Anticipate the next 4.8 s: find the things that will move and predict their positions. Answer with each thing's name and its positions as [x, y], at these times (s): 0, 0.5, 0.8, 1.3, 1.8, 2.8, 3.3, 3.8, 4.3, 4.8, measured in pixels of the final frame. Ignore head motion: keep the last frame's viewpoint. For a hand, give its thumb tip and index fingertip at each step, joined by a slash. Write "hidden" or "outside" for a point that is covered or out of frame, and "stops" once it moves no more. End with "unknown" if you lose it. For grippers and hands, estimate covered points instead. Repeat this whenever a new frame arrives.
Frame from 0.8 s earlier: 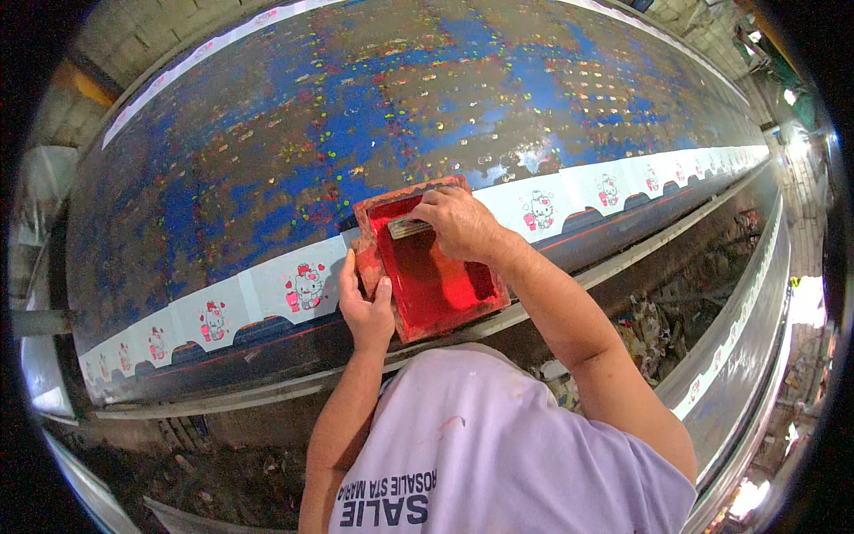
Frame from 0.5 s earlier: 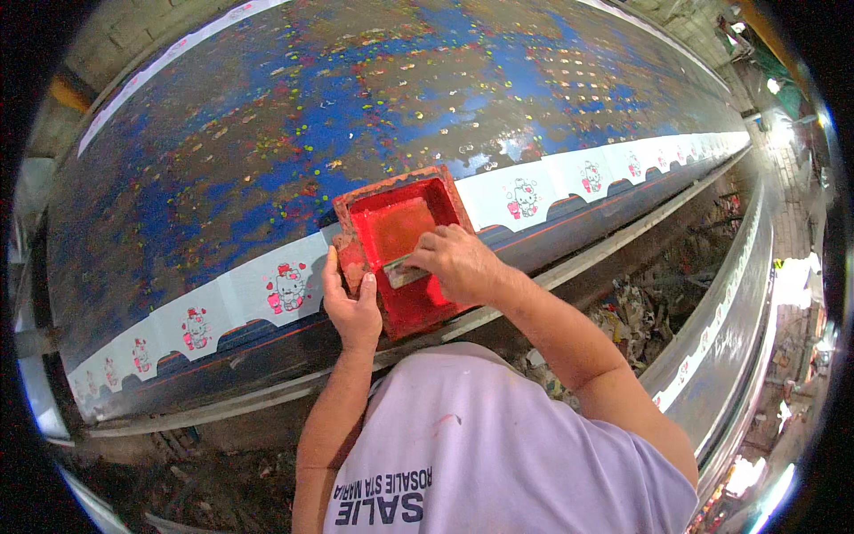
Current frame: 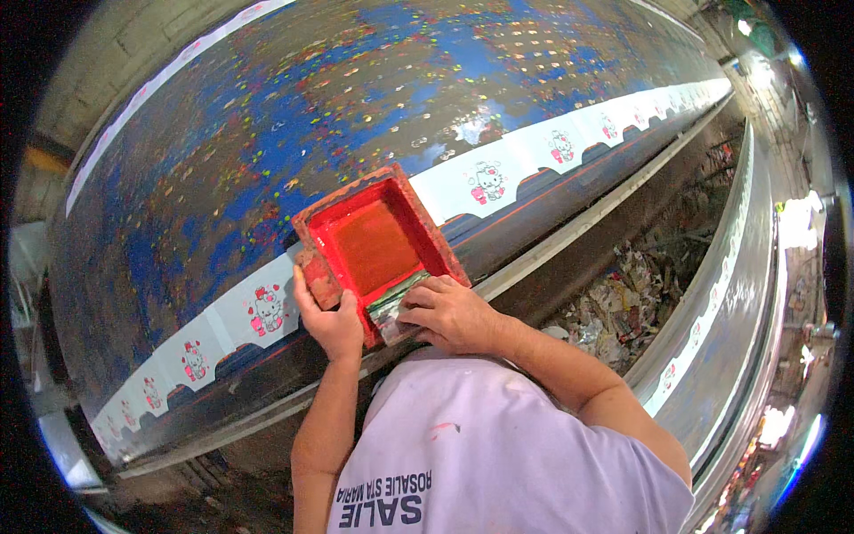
red wooden screen printing frame: [380, 254] [440, 212] [472, 200] [472, 202] [473, 199] [481, 198] [481, 199] [482, 192] [537, 164] [546, 160]
small paint-stained squeegee: [402, 307] [478, 263] [511, 242] [517, 238] [510, 235] [465, 161] [504, 236] [521, 237] [573, 199] [589, 191]
left hand: [346, 289]/[298, 262] [410, 248]/[362, 219] [446, 229]/[401, 202] [447, 230]/[401, 203] [452, 227]/[406, 200] [454, 217]/[412, 199] [458, 217]/[416, 200] [454, 224]/[411, 195] [522, 183]/[486, 156] [528, 182]/[491, 156]
right hand: [418, 335]/[403, 315] [509, 257]/[509, 233] [541, 240]/[540, 216] [536, 259]/[525, 242] [526, 242]/[508, 231] [492, 163]/[466, 154] [529, 240]/[509, 230] [545, 230]/[545, 204] [593, 198]/[593, 179] [606, 195]/[606, 177]

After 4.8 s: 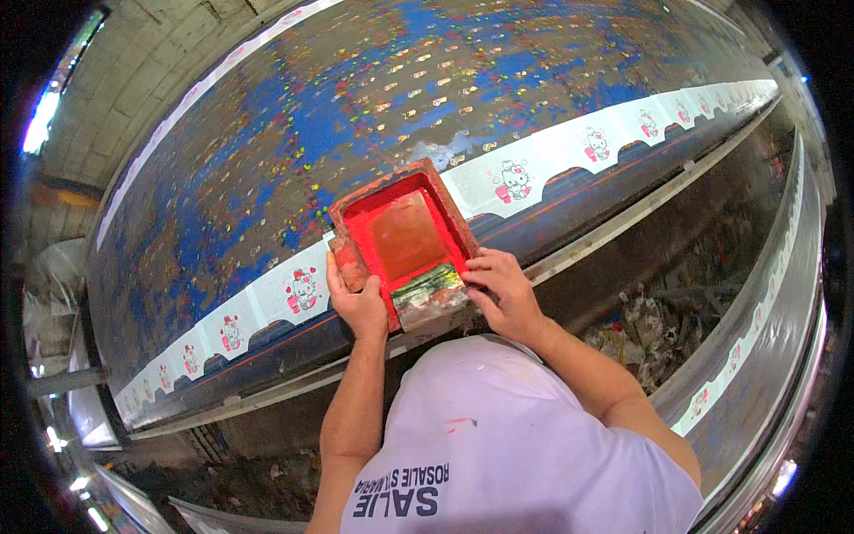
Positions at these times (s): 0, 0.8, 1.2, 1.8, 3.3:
small paint-stained squeegee: [431, 296] [419, 293] [423, 294] [379, 210] [424, 295]
left hand: [374, 276]/[331, 250] [376, 280]/[333, 251] [375, 279]/[333, 252] [367, 270]/[336, 247] [296, 294]/[253, 265]
right hand: [471, 296]/[465, 275] [436, 309]/[418, 295] [438, 310]/[422, 293] [409, 209]/[384, 203] [452, 302]/[429, 294]

